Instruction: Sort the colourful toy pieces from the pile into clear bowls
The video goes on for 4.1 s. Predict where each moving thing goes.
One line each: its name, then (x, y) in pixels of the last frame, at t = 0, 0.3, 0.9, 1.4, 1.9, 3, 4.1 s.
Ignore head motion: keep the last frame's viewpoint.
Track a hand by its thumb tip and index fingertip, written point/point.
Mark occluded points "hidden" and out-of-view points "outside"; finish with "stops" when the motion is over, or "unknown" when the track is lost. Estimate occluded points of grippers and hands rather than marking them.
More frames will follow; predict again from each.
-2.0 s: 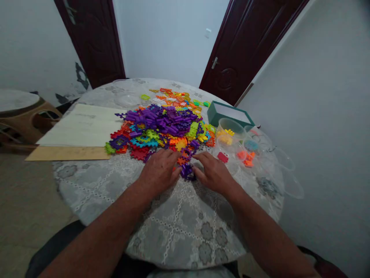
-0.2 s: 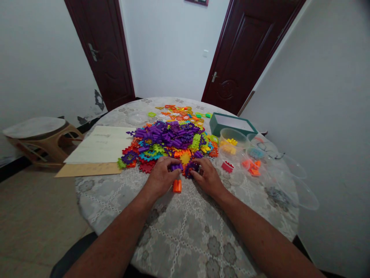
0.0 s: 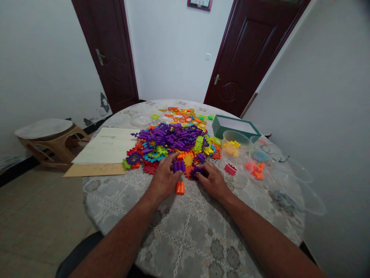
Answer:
purple toothed flat piece: (198, 172) (198, 171) (195, 174) (197, 172) (221, 160) hidden hidden
purple ridged block: (179, 166) (183, 165) (189, 172) (192, 171) (223, 158) hidden hidden
small purple toy piece: (201, 158) (201, 158) (201, 158) (201, 158) (201, 158) (201, 158) (198, 165)
orange ridged block: (180, 188) (180, 188) (180, 188) (180, 188) (180, 188) (183, 179) (182, 179)
left hand: (179, 172)/(180, 155) (184, 171)/(182, 156) (191, 175)/(191, 166) (196, 177)/(192, 167) (190, 178)/(189, 171) (177, 180)/(181, 182) (182, 180)/(184, 179)
right hand: (198, 174)/(196, 170) (196, 173)/(198, 172) (195, 178)/(194, 173) (196, 179)/(193, 169) (225, 161)/(221, 155) (237, 120)/(236, 116) (200, 168)/(196, 160)

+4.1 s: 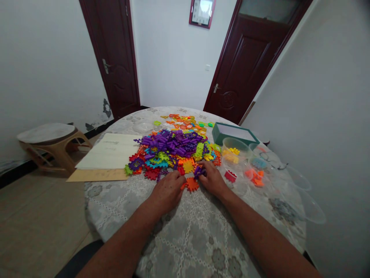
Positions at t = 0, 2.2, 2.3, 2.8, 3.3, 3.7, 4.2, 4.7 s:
orange toothed square: (192, 185) (192, 185) (192, 185) (192, 185) (192, 185) (189, 186) (193, 187) (232, 157)
orange ridged block: (183, 185) (179, 175) (179, 174) (179, 176) stops
left hand: (183, 186)/(185, 185) (177, 181)/(182, 169) (176, 180)/(182, 169) (175, 182)/(181, 172) (176, 179)/(181, 170) (176, 178)/(180, 170) (177, 178)/(179, 170) (180, 178)/(181, 171)
right hand: (201, 174)/(197, 166) (227, 128)/(228, 126) (221, 135)/(219, 133) (198, 173)/(195, 163) (196, 186)/(194, 177) (191, 192)/(188, 179) (189, 195)/(192, 183) (232, 162)/(227, 156)

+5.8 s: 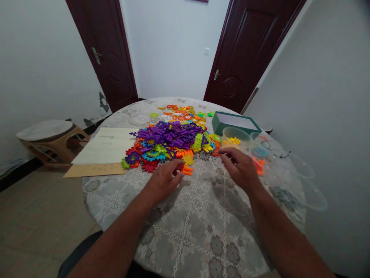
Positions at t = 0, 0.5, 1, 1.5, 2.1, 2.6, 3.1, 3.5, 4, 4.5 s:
orange ridged block: (187, 170) (196, 169) (263, 146) hidden hidden hidden hidden hidden hidden hidden
red toothed square frame: hidden (174, 177) (176, 176) (183, 180) (196, 170) (233, 153) (231, 160) (229, 167) stops
purple toothed square frame: hidden hidden hidden (176, 177) (178, 174) (178, 174) (184, 178) (188, 180) (187, 178) (189, 176)
left hand: (181, 175)/(185, 166) (176, 174)/(179, 168) (173, 181)/(175, 177) (181, 185)/(182, 165) (175, 174)/(181, 167) (176, 172)/(179, 166) (183, 176)/(184, 174) (186, 180)/(187, 179) (186, 177)/(186, 177) (184, 176)/(186, 175)
right hand: (223, 158)/(219, 153) (198, 174)/(193, 167) (261, 150)/(260, 144) (231, 154)/(226, 150) (201, 169)/(198, 164) (234, 152)/(233, 149) (211, 164)/(207, 160) (191, 181)/(188, 184) (193, 179)/(188, 178) (196, 175)/(191, 175)

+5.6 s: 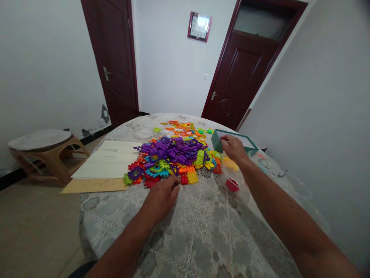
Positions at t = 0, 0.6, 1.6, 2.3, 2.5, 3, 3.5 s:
yellow toothed flat piece: (193, 177) (190, 181) (202, 191) (193, 194) (192, 196) (177, 180) (179, 181)
orange ridged block: (187, 169) hidden (192, 192) stops
grey toothed gear: (206, 174) (206, 174) (206, 174) (206, 174) (206, 174) (200, 180) (207, 179)
left hand: (177, 187)/(180, 187) (175, 187)/(176, 186) (183, 196)/(188, 185) (188, 196)/(193, 193) (189, 194)/(190, 187) (176, 182)/(177, 178) (178, 182)/(178, 177)
right hand: (222, 143)/(219, 141) (185, 184)/(188, 172) (204, 190)/(198, 178) (198, 195)/(193, 195) (197, 197)/(190, 192) (200, 187)/(196, 178) (208, 180)/(206, 173)

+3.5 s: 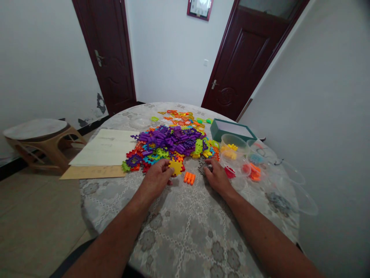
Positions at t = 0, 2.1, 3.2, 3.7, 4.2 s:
grey toothed gear: (204, 167) (291, 188) (278, 195) stops
yellow ridged block: hidden (210, 161) (205, 163) (240, 137) (235, 147)
right hand: (205, 167)/(203, 161) (295, 188)/(292, 181) (206, 166)/(204, 159) (244, 140)/(244, 135) (211, 172)/(207, 166)

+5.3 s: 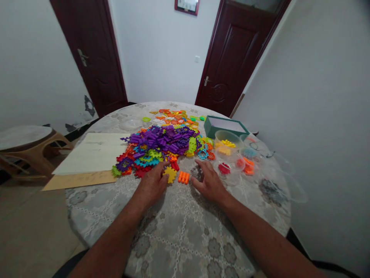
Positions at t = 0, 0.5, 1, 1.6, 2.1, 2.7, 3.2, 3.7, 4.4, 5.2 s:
orange ridged block: (184, 178) (184, 178) (184, 178) (184, 178) (184, 178) (217, 163) (246, 163) stops
grey toothed square frame: (196, 172) (206, 167) (281, 175) (274, 182) (268, 187) stops
blue toothed square frame: (202, 154) (202, 154) (202, 154) (202, 154) (202, 154) (202, 154) (202, 154) (203, 155) (186, 167) (183, 176)
right hand: (192, 178)/(193, 162) (209, 169)/(205, 165) (286, 175)/(281, 168) (266, 180)/(265, 176) (196, 185)/(191, 176) (217, 167)/(212, 160) (248, 157)/(244, 149) (195, 168)/(199, 155) (186, 181)/(183, 170) (188, 181)/(183, 167)

